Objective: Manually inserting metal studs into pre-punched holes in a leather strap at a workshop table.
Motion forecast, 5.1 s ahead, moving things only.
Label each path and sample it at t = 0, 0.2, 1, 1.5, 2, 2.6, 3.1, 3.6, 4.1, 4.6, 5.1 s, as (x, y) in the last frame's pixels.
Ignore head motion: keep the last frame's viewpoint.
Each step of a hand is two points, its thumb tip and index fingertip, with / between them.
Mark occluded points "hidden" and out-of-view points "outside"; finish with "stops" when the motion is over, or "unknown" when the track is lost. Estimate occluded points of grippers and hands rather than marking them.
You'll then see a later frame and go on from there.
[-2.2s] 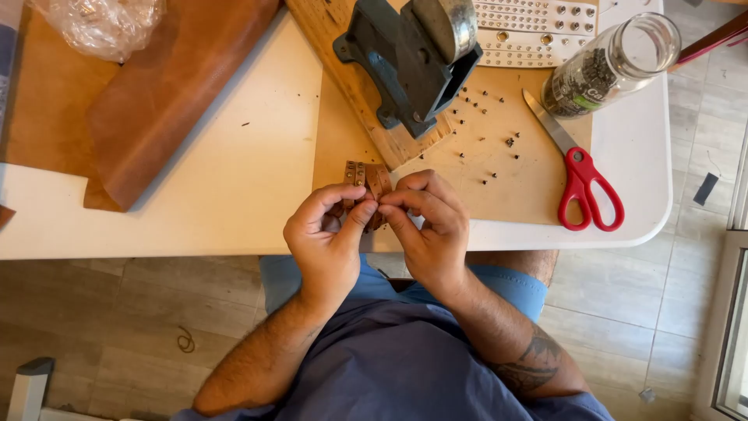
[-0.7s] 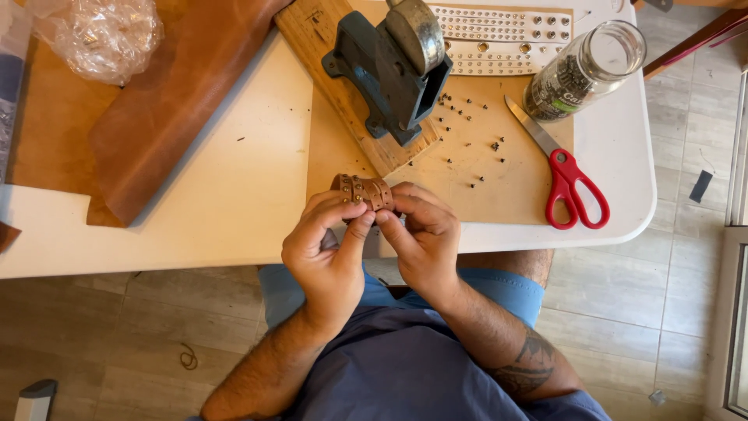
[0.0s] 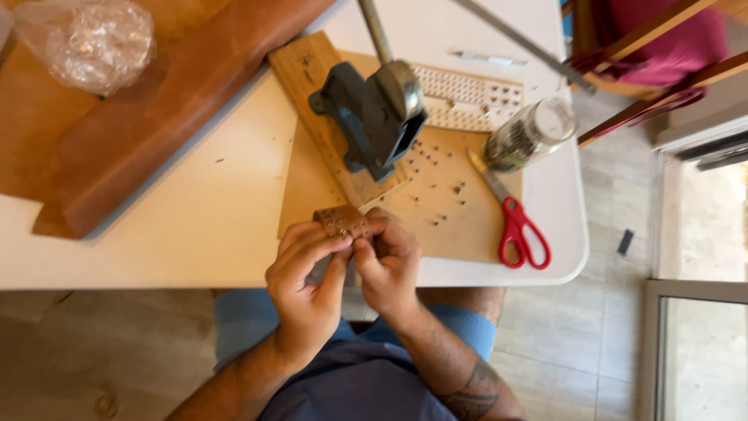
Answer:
brown studded leather strap: (345, 222) (342, 230) (351, 217) (354, 216) (358, 222) (335, 223) (332, 222) (356, 230) (355, 233) (353, 231) (353, 226)
left hand: (346, 243)/(349, 240) (344, 252)/(349, 247) (358, 237)/(358, 228) (355, 228)/(351, 216) (353, 233)/(346, 202) (335, 230)/(327, 205) (334, 229)/(329, 208) (356, 236)/(351, 221) (354, 237)/(349, 221) (353, 239)/(349, 226) (356, 236)/(359, 232)
right hand: (357, 235)/(353, 243) (358, 241)/(354, 251) (364, 230)/(361, 234) (364, 229)/(360, 231) (356, 237)/(364, 235) (429, 172)/(429, 173) (420, 168)/(428, 179) (356, 235)/(356, 238) (356, 239)/(361, 235) (349, 255)/(358, 243) (359, 244)/(363, 242)

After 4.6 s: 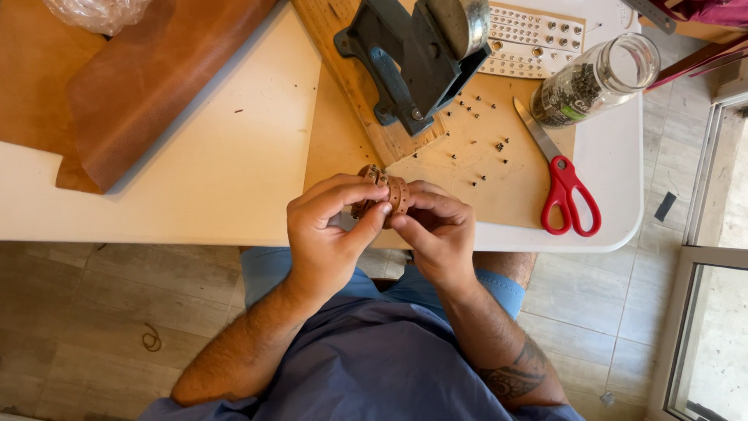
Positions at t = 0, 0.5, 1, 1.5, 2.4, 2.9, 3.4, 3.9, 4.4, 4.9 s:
brown studded leather strap: (387, 193) (387, 186) (385, 189) (386, 191) (386, 191) (383, 189) (376, 188) (349, 188) (348, 192) (360, 184)
left hand: (388, 201)/(384, 188) (392, 199)/(396, 194) (385, 201)/(385, 193) (385, 199)/(385, 191) (390, 203)/(387, 190) (390, 202)/(384, 190) (381, 204)/(370, 186) (347, 195)/(337, 164) (352, 200)/(334, 172) (371, 192)/(352, 159)
right hand: (382, 218)/(391, 206) (392, 207)/(396, 204) (387, 208)/(389, 206) (387, 210)/(390, 208) (389, 211)/(394, 211) (387, 206)/(392, 211) (377, 204)/(377, 207) (482, 149)/(488, 154) (480, 119)/(479, 122) (386, 200)/(384, 202)

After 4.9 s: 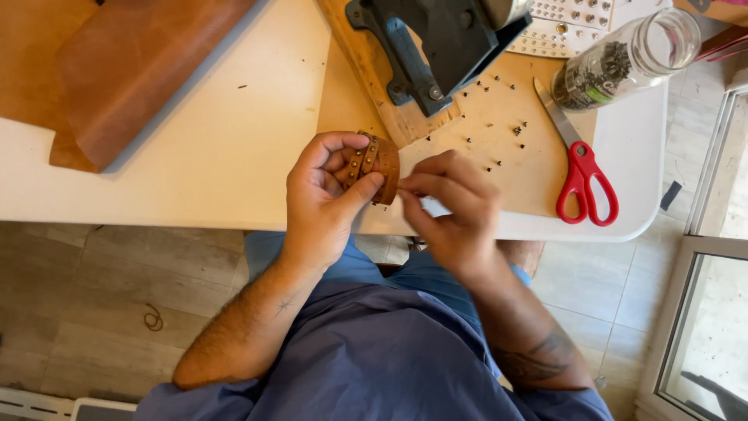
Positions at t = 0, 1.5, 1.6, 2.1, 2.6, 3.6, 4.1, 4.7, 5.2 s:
brown studded leather strap: (373, 166) (379, 166) (379, 166) (384, 168) (390, 168) (382, 172) (379, 168) (374, 168) (372, 165)
left hand: (384, 174)/(365, 139) (392, 174)/(369, 142) (390, 175)/(370, 141) (388, 180)/(377, 158) (393, 183)/(383, 159) (380, 182)/(368, 164) (379, 180)/(364, 154) (368, 181)/(351, 146) (369, 174)/(349, 135)
right hand: (400, 183)/(399, 185) (382, 186)/(396, 175) (384, 189)/(398, 165) (386, 191)/(400, 172) (386, 191)/(396, 178) (386, 175)/(387, 174) (375, 184)/(390, 183) (371, 177)/(380, 175) (377, 179)/(383, 172)

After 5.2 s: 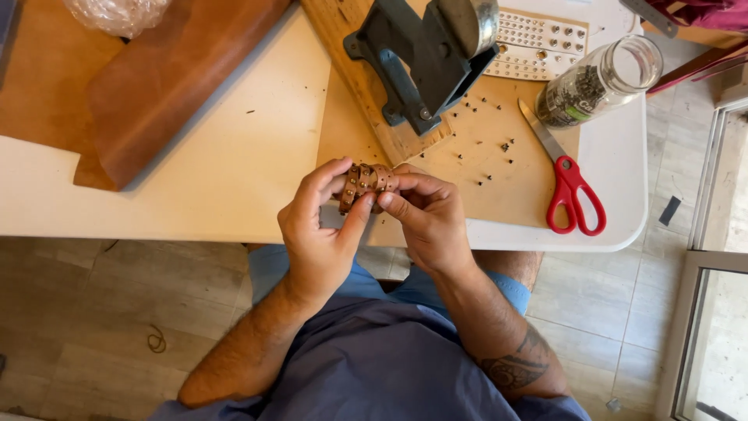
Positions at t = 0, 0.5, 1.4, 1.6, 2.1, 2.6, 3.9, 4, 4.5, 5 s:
brown studded leather strap: (368, 182) (365, 182) (366, 183) (370, 182) (362, 183) (353, 178) (377, 185) (378, 185) (387, 187) (401, 193)
left hand: (366, 191)/(347, 155) (371, 194)/(347, 160) (369, 197)/(365, 185) (367, 197)/(364, 184) (361, 195)/(350, 173) (356, 185)/(338, 161) (376, 200)/(365, 177) (378, 201)/(365, 177) (384, 206)/(373, 181) (394, 214)/(398, 192)
right hand: (374, 195)/(379, 189) (381, 188)/(388, 173) (368, 200)/(374, 192) (371, 201)/(378, 195) (365, 200)/(371, 196) (470, 137)/(471, 135) (374, 195)/(381, 196) (372, 196)/(381, 196) (382, 211)/(387, 208) (384, 218)/(395, 214)

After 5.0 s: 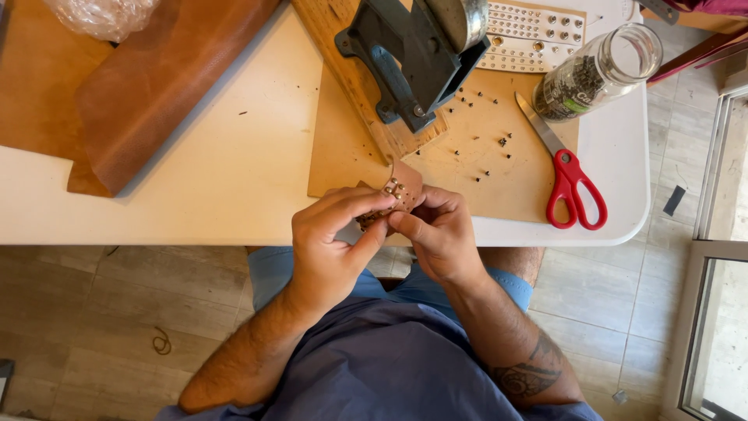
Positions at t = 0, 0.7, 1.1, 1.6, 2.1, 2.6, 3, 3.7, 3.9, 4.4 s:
brown studded leather strap: (396, 193) (390, 195) (388, 199) (387, 199) (389, 191) (381, 196) (384, 192) (384, 193) (384, 193) (377, 194)
left hand: (390, 215)/(393, 193) (385, 215)/(389, 185) (385, 215)/(389, 185) (381, 217)/(383, 183) (383, 212)/(385, 185) (380, 210)/(385, 187) (384, 200)/(382, 172) (384, 208)/(375, 185) (382, 207)/(373, 184) (378, 203)/(370, 179)
right hand: (380, 219)/(391, 214) (393, 212)/(402, 219) (383, 218)/(393, 215) (373, 223)/(384, 216) (386, 209)/(389, 212) (384, 204)/(385, 208) (392, 189)/(387, 192) (383, 206)/(389, 199) stops

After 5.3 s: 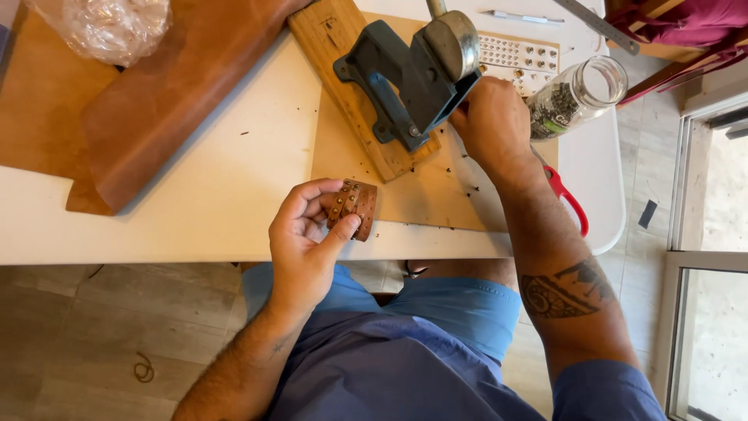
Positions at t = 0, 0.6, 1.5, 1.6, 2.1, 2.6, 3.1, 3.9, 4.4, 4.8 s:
brown studded leather strap: (354, 206) (354, 196) (364, 189) (364, 188) (367, 185) (363, 197) (355, 195) (383, 206) (394, 213) (397, 216)
small metal stud: (476, 188) (476, 188) (476, 188) (476, 188) (476, 188) (476, 188) (480, 188) (403, 213) hidden hidden
left hand: (356, 216)/(338, 184) (356, 199)/(336, 174) (376, 200)/(358, 181) (374, 199)/(357, 182) (375, 204)/(364, 193) (366, 204)/(349, 179) (357, 199)/(339, 175) (387, 219)/(369, 196) (398, 225)/(382, 206) (397, 226)/(388, 212)
right hand: (458, 107)/(471, 119) (457, 151)/(456, 149) (375, 201)/(378, 196) (375, 200)/(381, 191) (377, 205)/(389, 181) (374, 217)/(384, 199) (489, 184)/(487, 183) (401, 216)/(407, 216) (399, 219)/(399, 215) (398, 229)/(404, 224)

